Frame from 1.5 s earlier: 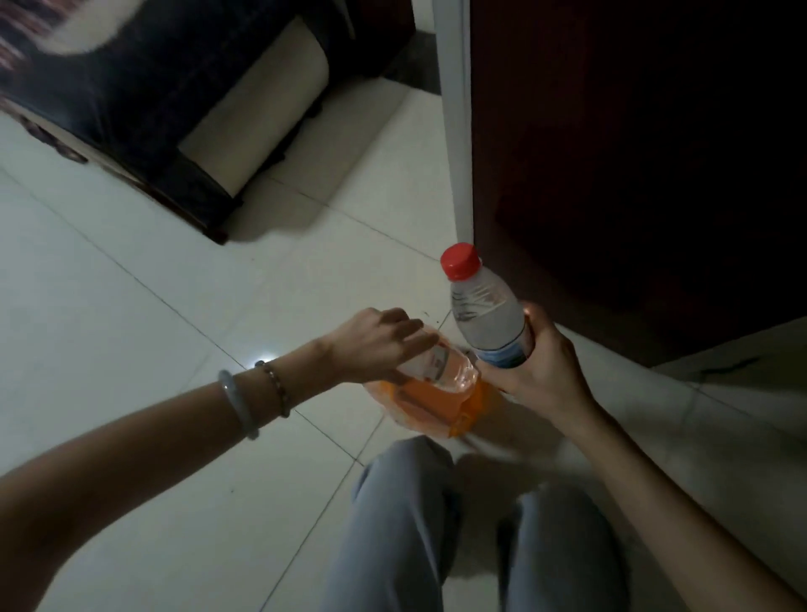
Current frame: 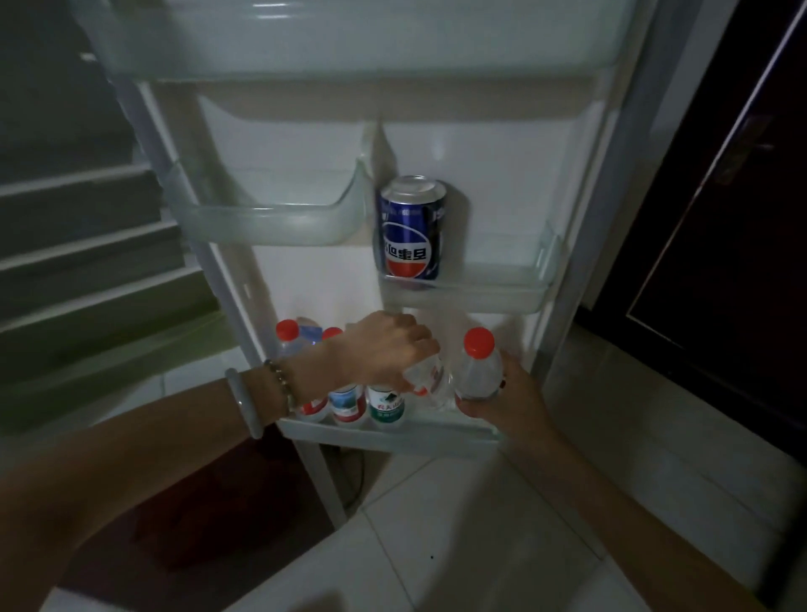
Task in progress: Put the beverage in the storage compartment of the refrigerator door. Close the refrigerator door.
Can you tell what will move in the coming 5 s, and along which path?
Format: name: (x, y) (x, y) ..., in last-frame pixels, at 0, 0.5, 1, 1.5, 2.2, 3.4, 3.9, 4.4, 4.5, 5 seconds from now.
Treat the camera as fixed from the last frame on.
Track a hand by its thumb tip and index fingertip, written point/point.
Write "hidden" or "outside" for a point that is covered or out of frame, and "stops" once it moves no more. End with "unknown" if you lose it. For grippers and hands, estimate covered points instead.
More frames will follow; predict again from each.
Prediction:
clear water bottle with red cap: (478, 375) (468, 386) (480, 393) (473, 397) (473, 397) (473, 397) hidden hidden hidden hidden
clear water bottle with white cap: (422, 372) (429, 388) (428, 387) (428, 385) (428, 385) (428, 385) hidden hidden hidden hidden
dark red upper refrigerator door: (378, 189) (378, 189) (378, 189) (378, 189) (394, 256) (177, 527) outside outside outside outside
left hand: (403, 387)/(426, 344) (432, 384)/(456, 342) (445, 395)/(461, 360) (466, 487)/(479, 440) (466, 525)/(482, 460) outside outside outside outside outside
right hand: (457, 402)/(470, 361) (449, 408)/(463, 379) (461, 409)/(481, 380) (543, 421)/(543, 386) (553, 484)/(559, 426) outside outside outside outside outside

